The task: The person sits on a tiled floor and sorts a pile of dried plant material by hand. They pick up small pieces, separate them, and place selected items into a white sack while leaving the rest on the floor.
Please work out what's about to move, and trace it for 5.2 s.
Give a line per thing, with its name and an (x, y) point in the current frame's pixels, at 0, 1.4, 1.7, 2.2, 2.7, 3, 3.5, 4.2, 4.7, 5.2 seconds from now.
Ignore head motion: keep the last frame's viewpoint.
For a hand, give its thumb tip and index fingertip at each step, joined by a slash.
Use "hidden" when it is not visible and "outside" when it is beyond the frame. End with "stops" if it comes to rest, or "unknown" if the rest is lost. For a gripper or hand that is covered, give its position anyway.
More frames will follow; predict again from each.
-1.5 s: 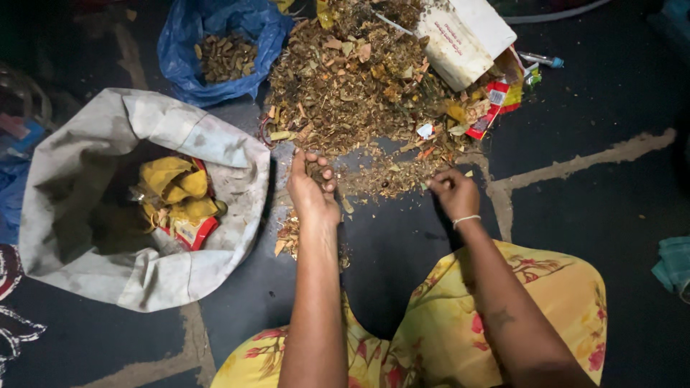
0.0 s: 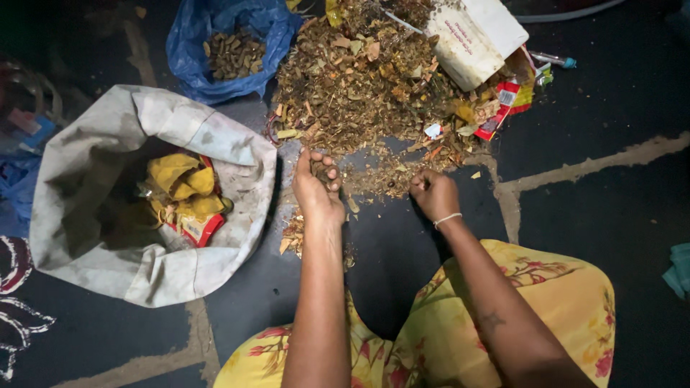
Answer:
handful of dried brown pods: (320, 172) (319, 172) (317, 172) (318, 172) (348, 179) (335, 177) (338, 182) (255, 202) (279, 169) (269, 172)
small bunch of dried plant scraps: (377, 180) (377, 180) (377, 180) (377, 180) (377, 180) (377, 180) (377, 180) (360, 193) (323, 248) (325, 225)
left hand: (303, 151)/(316, 158) (301, 153)/(315, 161) (299, 153)/(314, 160) (300, 152)/(313, 159) (333, 161)/(351, 163) (319, 153)/(331, 162) (319, 157)/(336, 163) (228, 177)/(244, 186) (254, 147)/(268, 152) (244, 149)/(257, 156)
right hand: (413, 185)/(415, 185) (403, 186)/(403, 185) (429, 183)/(430, 178) (412, 190)/(416, 181) (374, 183)/(375, 176) (382, 185)/(382, 178) (384, 174)/(383, 162) (382, 186)/(403, 151) (321, 231)/(322, 194) (382, 186)/(377, 176)

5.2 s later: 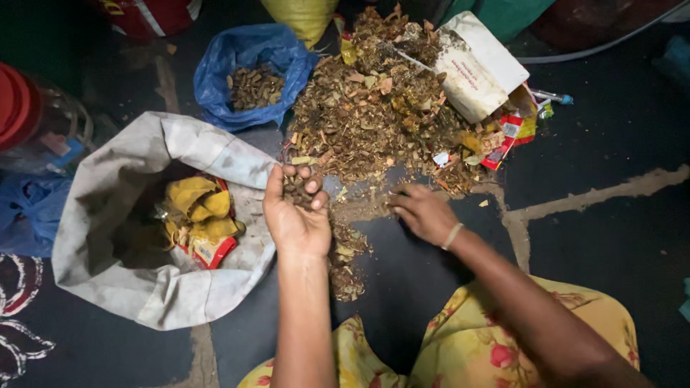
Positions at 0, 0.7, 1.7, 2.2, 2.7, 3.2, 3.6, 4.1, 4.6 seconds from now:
handful of dried brown pods: (296, 191) (321, 195) (377, 202) (377, 203) (378, 203) (380, 204) (379, 203) (383, 205) (392, 208)
left hand: (274, 168)/(287, 175) (302, 169)/(314, 176) (360, 182)/(374, 188) (359, 182)/(375, 188) (360, 182)/(375, 188) (363, 182)/(376, 188) (362, 182)/(375, 187) (367, 185)/(382, 188) (379, 187)/(392, 193)
right hand: (398, 209)/(393, 200) (427, 194)/(419, 174) (432, 180)/(431, 177) (433, 179)/(432, 180) (444, 187)/(443, 184) (441, 183)/(441, 183) (438, 197)/(441, 189) (439, 192)/(443, 191) (443, 182)/(437, 180)

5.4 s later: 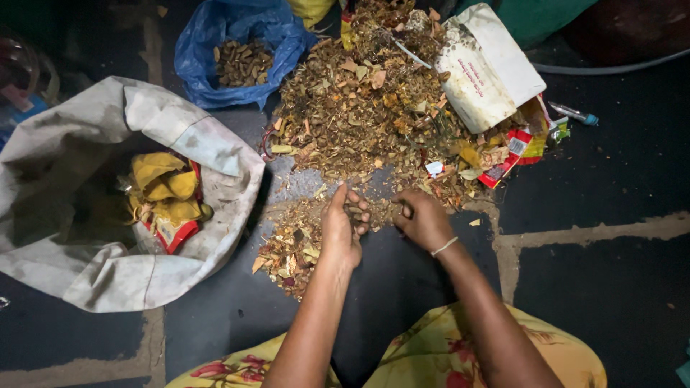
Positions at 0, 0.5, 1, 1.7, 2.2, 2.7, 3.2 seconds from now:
right hand: (398, 217)/(399, 206) (401, 213)/(408, 210) (392, 225)/(394, 222) (387, 221)/(385, 213) (389, 212)/(392, 206) (387, 222)/(387, 217) (392, 223)/(389, 217)

